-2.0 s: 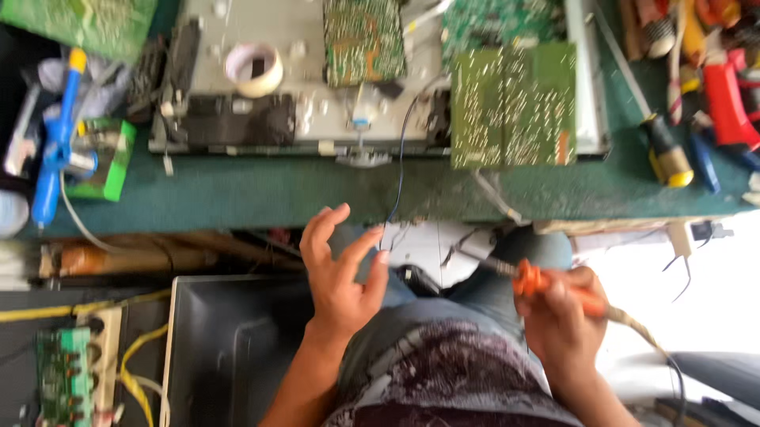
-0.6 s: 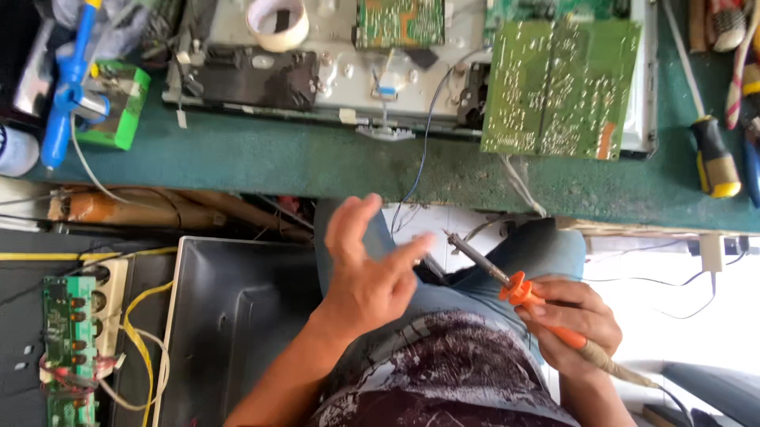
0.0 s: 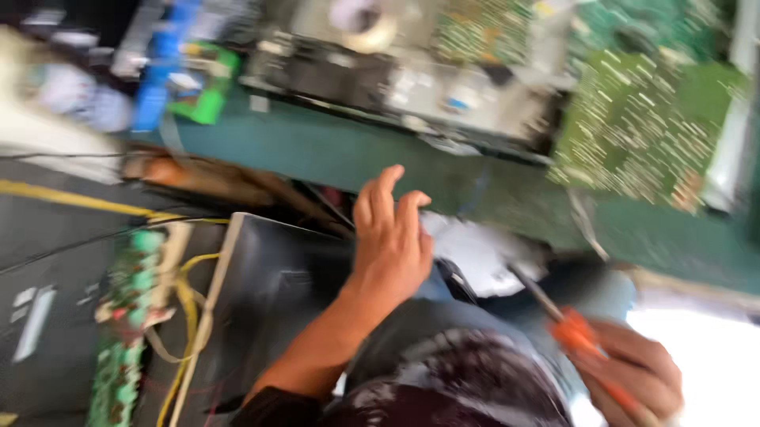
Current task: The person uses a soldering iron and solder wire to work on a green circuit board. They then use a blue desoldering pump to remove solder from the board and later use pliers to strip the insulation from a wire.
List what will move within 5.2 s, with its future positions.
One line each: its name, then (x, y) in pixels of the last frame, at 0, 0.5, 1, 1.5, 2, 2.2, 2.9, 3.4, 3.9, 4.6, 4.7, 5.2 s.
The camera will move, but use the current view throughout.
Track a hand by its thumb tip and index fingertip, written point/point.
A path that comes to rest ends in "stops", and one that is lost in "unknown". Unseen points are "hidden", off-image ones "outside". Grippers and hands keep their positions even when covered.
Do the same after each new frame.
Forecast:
orange-handled soldering iron: (575, 332) (594, 315) (616, 295) (618, 307) (628, 299) (620, 305) (744, 335) outside outside hidden hidden hidden
blue spool of solder wire: (184, 85) (184, 85) (192, 87) (204, 162) (541, 258) (555, 268) (540, 182) (518, 193) (510, 193) (500, 194) stops
green and brown circuit board with grey cable: (647, 130) (647, 130) (647, 130) (647, 130) (647, 130) (647, 130) (647, 130) (647, 130) (654, 140) outside outside (757, 111)
left hand: (419, 238)/(424, 218) (226, 114)/(221, 102) (185, 71)/(170, 76) (218, 161)/(196, 156) (568, 293)/(530, 270) (579, 311)/(548, 275) (572, 208)/(550, 173) (546, 216)/(537, 188) (582, 183)/(590, 179) outside outside outside

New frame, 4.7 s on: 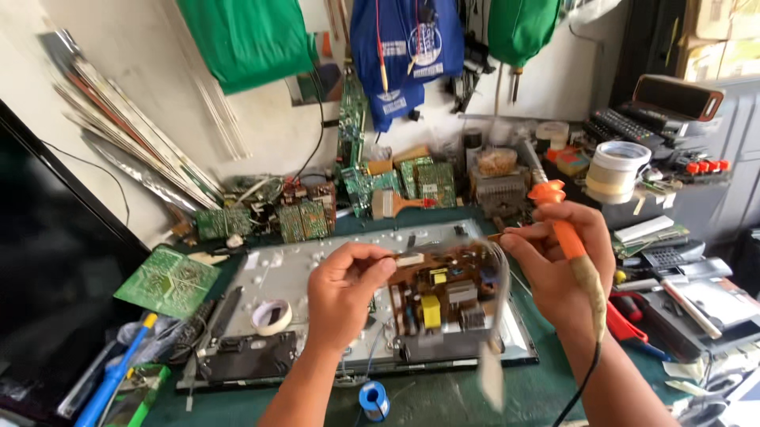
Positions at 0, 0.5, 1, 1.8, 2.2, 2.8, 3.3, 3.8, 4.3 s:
orange-handled soldering iron: (550, 198) (525, 187) (502, 194) (498, 198) (515, 198) (531, 297) (530, 352) (523, 351) (521, 343)
green and brown circuit board with grey cable: (446, 291) (440, 304) (439, 315) (434, 312) (436, 284) (449, 308) (448, 325) (449, 327) (445, 322)
left hand: (392, 268)/(387, 261) (370, 268)/(367, 259) (377, 281)/(377, 275) (385, 287)/(385, 278) (381, 267)/(382, 264) (406, 328)/(409, 332) (411, 373)/(414, 377) (407, 373)/(410, 373) (414, 373)/(412, 374)
right hand: (507, 240)/(547, 214) (494, 236)/(532, 198) (484, 248)/(515, 206) (480, 248)/(509, 209) (485, 244)/(521, 209) (495, 323)/(523, 316) (500, 370)/(521, 374) (499, 370)/(514, 368) (496, 364)/(516, 361)

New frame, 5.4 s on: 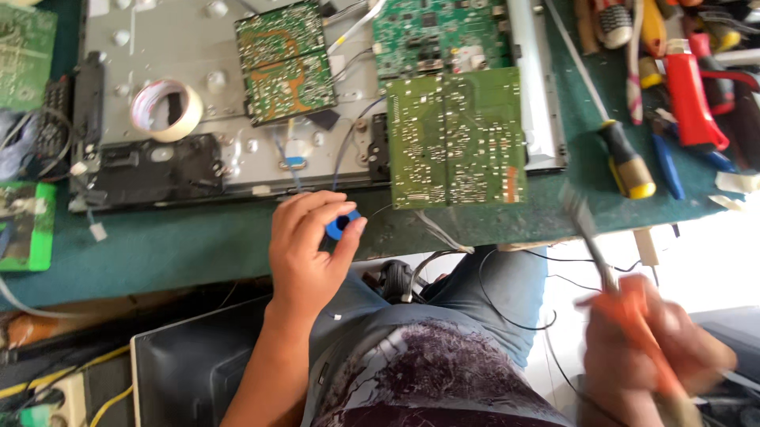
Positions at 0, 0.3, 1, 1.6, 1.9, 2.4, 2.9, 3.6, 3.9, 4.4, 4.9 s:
orange-handled soldering iron: (622, 306) (518, 330) (522, 281) (572, 269) (564, 246) (540, 241) (524, 241) stops
blue spool of solder wire: (342, 223) (347, 222) (395, 299) (369, 228) (374, 218) (386, 212) (390, 214) stops
left hand: (363, 224)/(354, 214) (367, 248)/(342, 207) (410, 328)/(404, 279) (415, 233)/(381, 208) (414, 215)/(379, 195) (420, 210)/(386, 187) stops
right hand: (653, 315)/(590, 306) (535, 351)/(526, 342) (489, 349)/(510, 316) (578, 316)/(585, 282) (572, 265)/(580, 261) (548, 255)/(564, 258) (530, 254)/(542, 256) stops

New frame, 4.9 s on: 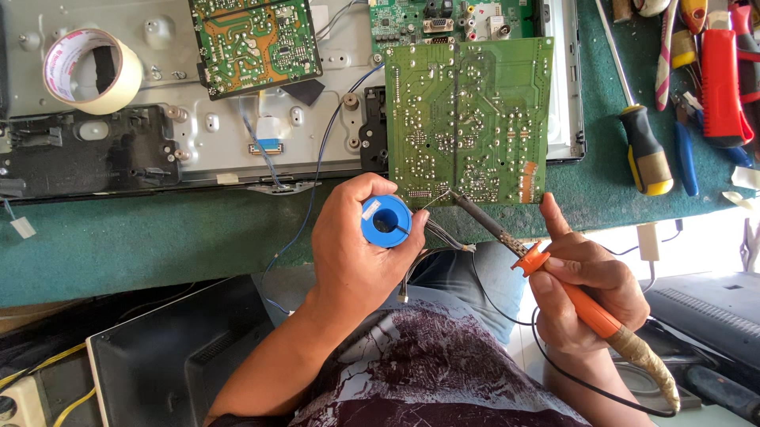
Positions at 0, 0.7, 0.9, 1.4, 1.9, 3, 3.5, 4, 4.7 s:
orange-handled soldering iron: (537, 261) (545, 262) (545, 263) (545, 266) (545, 264) hidden hidden (594, 337) (532, 272)
blue spool of solder wire: (386, 222) (399, 222) (401, 222) (402, 223) (405, 220) (328, 229) stops
left hand: (424, 220)/(386, 194) (438, 219)/(402, 195) (438, 220)/(403, 194) (438, 220)/(402, 194) (440, 218)/(405, 193) (363, 285)/(303, 215) outside outside outside

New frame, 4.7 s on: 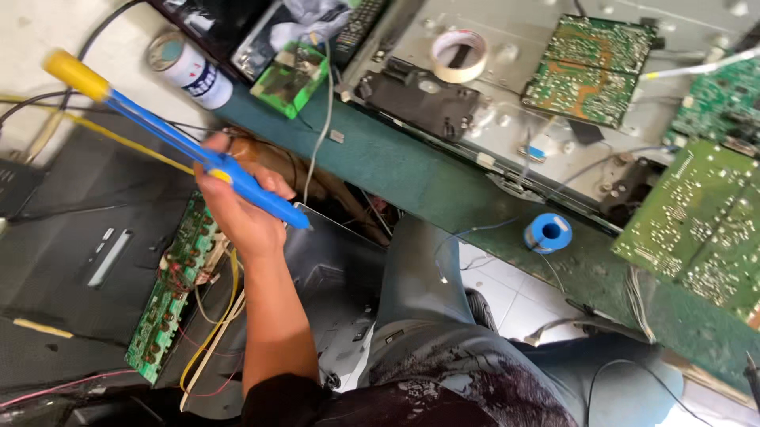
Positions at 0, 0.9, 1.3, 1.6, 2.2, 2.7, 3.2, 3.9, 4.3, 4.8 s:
orange-handled soldering iron: (754, 382) outside outside outside outside outside outside outside stops
blue and yellow desoldering pump: (220, 166) (643, 412) (704, 412) (708, 207) outside outside outside outside stops
left hand: (208, 191)/(227, 146) outside/(562, 366) outside/(607, 385) (570, 227)/(637, 205) (737, 202)/(751, 145) outside outside stops
right hand: (686, 369)/(667, 368) outside outside outside outside outside outside outside outside outside

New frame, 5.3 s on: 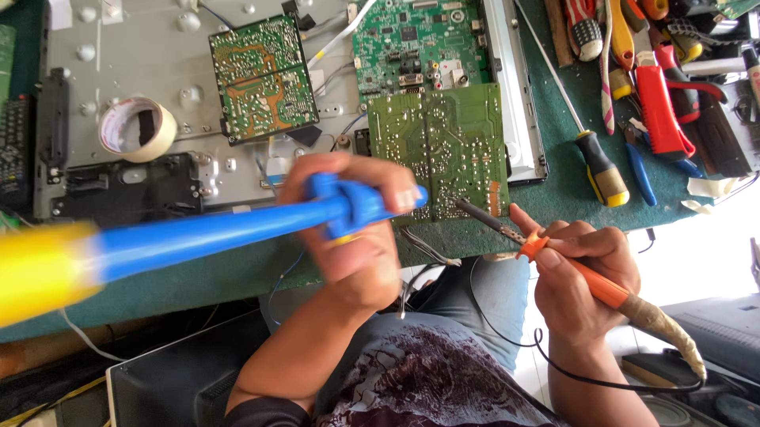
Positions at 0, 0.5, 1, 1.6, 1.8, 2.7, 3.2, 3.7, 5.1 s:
orange-handled soldering iron: (536, 248) (622, 280) (664, 237) (541, 302) (625, 267) (578, 256) (558, 251) (525, 253) (510, 261)
blue and yellow desoldering pump: (337, 209) (427, 320) (422, 308) (486, 352) (452, 334) (409, 311) (117, 245) (234, 203) (336, 200)
left hand: (374, 230)/(341, 178) (445, 398)/(427, 298) (437, 389)/(427, 294) outside/(470, 331) (473, 396)/(461, 318) (424, 374)/(419, 295) (46, 270)/(101, 224) (197, 282)/(240, 161) (352, 258)/(342, 163)
right hand: (545, 257)/(566, 264) (687, 332)/(658, 306) (705, 251)/(695, 259) (570, 327)/(549, 310) (661, 309)/(657, 298) unknown

